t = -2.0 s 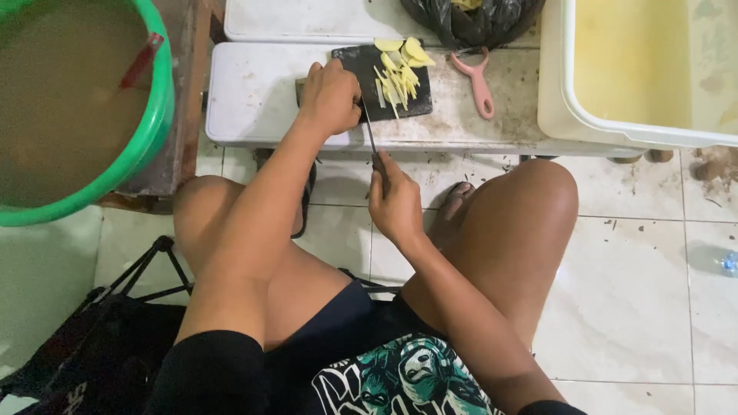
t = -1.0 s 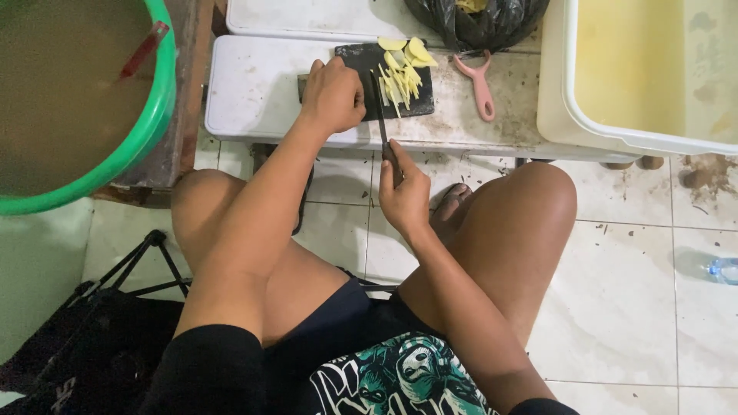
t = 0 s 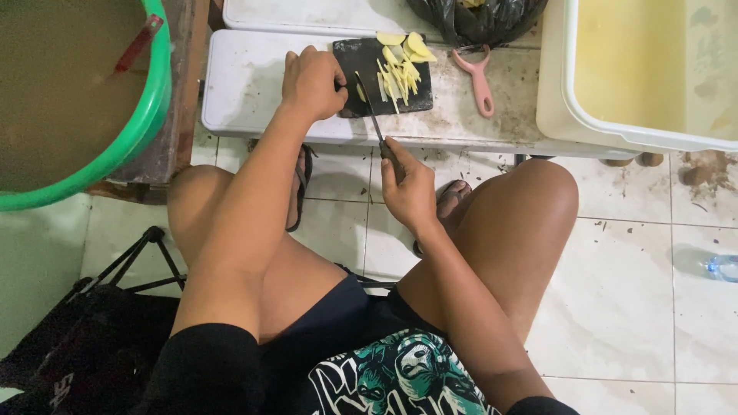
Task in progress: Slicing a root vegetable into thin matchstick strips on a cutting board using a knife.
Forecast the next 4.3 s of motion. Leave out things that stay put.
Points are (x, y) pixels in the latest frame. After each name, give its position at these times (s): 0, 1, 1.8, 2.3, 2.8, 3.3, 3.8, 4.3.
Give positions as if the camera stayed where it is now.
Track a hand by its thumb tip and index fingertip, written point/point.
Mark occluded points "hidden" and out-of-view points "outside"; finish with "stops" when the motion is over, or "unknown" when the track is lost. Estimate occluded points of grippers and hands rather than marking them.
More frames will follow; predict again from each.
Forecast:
wooden-handled knife: (376, 128) (376, 127) (393, 137) (394, 135) (407, 127) (404, 129) (485, 106) (460, 126)
left hand: (346, 89)/(342, 92) (350, 94)/(346, 104) (356, 88)/(349, 99) (335, 66)/(339, 65) (398, 104)/(388, 93) (408, 96)/(401, 84) (375, 46)/(369, 36) (390, 34)/(388, 19)
right hand: (387, 162)/(389, 138) (389, 158)/(388, 135) (408, 171)/(407, 149) (407, 166)/(407, 144) (416, 165)/(414, 137) (413, 163)/(411, 134) (500, 142)/(482, 133) (474, 153)/(449, 145)

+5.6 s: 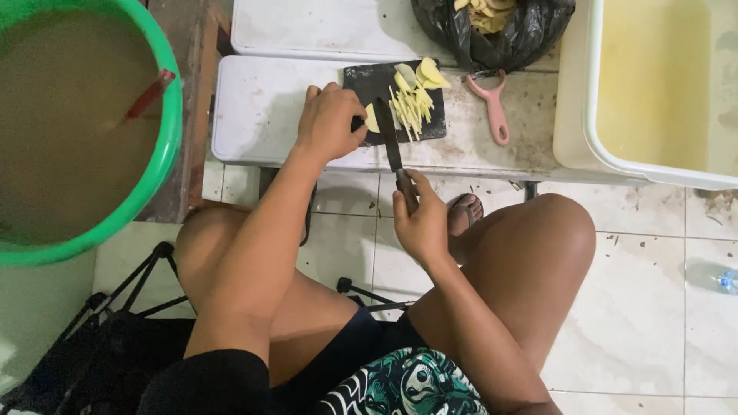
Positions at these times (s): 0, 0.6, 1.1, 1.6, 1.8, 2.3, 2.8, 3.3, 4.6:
right hand: (397, 193)/(407, 171) (398, 193)/(399, 166) (396, 193)/(399, 163) (395, 191)/(398, 158) (395, 196)/(399, 163) (406, 205)/(410, 172) (398, 201)/(400, 169) (391, 195)/(396, 162) (390, 196)/(394, 164)

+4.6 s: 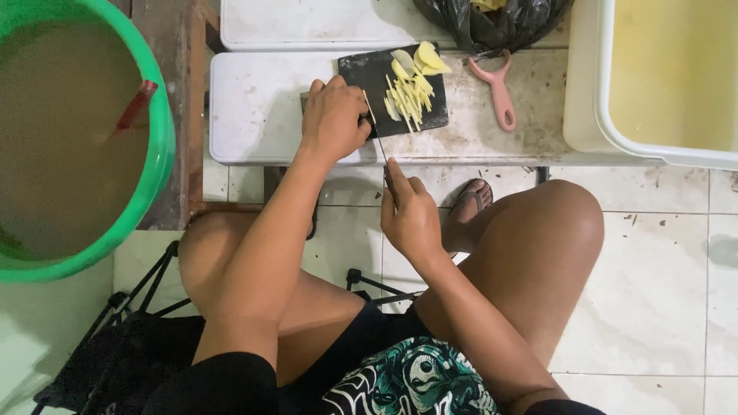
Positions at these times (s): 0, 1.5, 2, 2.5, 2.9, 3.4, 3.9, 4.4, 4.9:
wooden-handled knife: (383, 151) (392, 156) (379, 155) (377, 154) (377, 155) (378, 154) (377, 159) (397, 154) (419, 147)
left hand: (363, 120)/(362, 120) (359, 119)/(358, 130) (341, 107)/(340, 112) (347, 107)/(346, 118) (353, 108)/(354, 112) (354, 109)/(354, 113) (336, 89)/(341, 85) (361, 88)/(364, 83) (405, 119)/(399, 106)
right hand: (390, 193)/(393, 160) (396, 197)/(402, 165) (386, 198)/(390, 166) (386, 198)/(389, 164) (386, 197)/(388, 161) (388, 198)/(390, 164) (387, 201)/(391, 167) (411, 194)/(408, 163) (429, 191)/(421, 162)

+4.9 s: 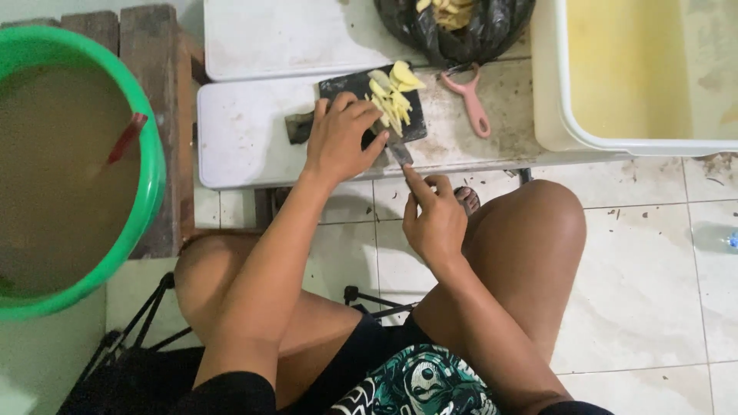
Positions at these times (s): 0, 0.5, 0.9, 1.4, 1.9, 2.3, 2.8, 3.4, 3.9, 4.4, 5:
wooden-handled knife: (401, 156) (392, 161) (446, 152) (465, 150) (460, 151) (453, 154) (401, 168) (384, 162) (378, 161) (371, 164) (367, 162)
half-round yellow vegetable slice: hidden hidden hidden (416, 82) (410, 83) (394, 55) (333, 120) (340, 122) (349, 126) stops
left hand: (385, 130)/(379, 118) (390, 116)/(382, 111) (387, 71)/(379, 62) (407, 87)/(415, 81) (405, 82)/(410, 89) (394, 60)/(395, 54) (325, 117)/(326, 118) (332, 121)/(330, 114) (335, 125)/(343, 133) (343, 126)/(345, 126) (341, 126)/(343, 125)
right hand: (414, 197)/(404, 170) (408, 204)/(401, 175) (459, 185)/(454, 160) (479, 183)/(472, 156) (472, 183)/(467, 156) (464, 186)/(462, 160) (415, 202)/(416, 173) (397, 195)/(399, 169) (389, 198)/(392, 168) (383, 201)/(383, 171) (378, 203)/(378, 175)

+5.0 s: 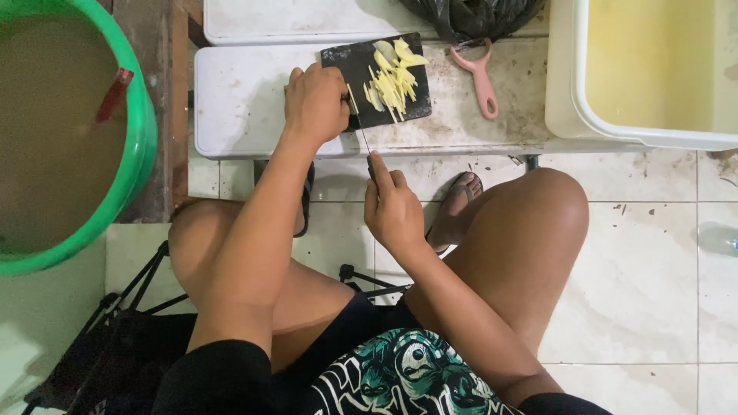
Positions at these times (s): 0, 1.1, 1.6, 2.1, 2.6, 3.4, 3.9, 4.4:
left hand: (341, 102)/(343, 101) (337, 103)/(339, 107) (335, 106)/(337, 108) (330, 106)/(329, 116) (337, 107)/(339, 113) (331, 108)/(329, 116) (333, 106)/(331, 117) (330, 107)/(325, 116)

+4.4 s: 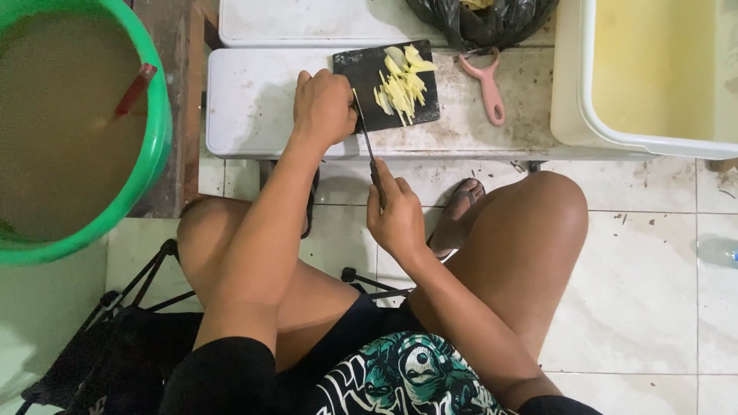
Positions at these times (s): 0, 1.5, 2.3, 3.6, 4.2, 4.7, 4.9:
wooden-handled knife: (369, 148) (366, 149) (367, 147) (393, 147) (402, 146) (409, 145) (463, 71)
half-round yellow vegetable slice: (354, 99) (352, 105) (352, 101) (376, 100) hidden hidden hidden
left hand: (341, 108)/(337, 116) (333, 104)/(334, 112) (346, 103)/(338, 106) (349, 80)/(353, 79) (397, 112)/(382, 108) (370, 48)/(373, 62) (356, 46)/(357, 64)
right hand: (375, 190)/(379, 159) (373, 191)/(377, 160) (375, 189)/(377, 157) (401, 186)/(402, 154) (410, 187)/(405, 158) (426, 181)/(429, 154) (492, 117)/(466, 100)

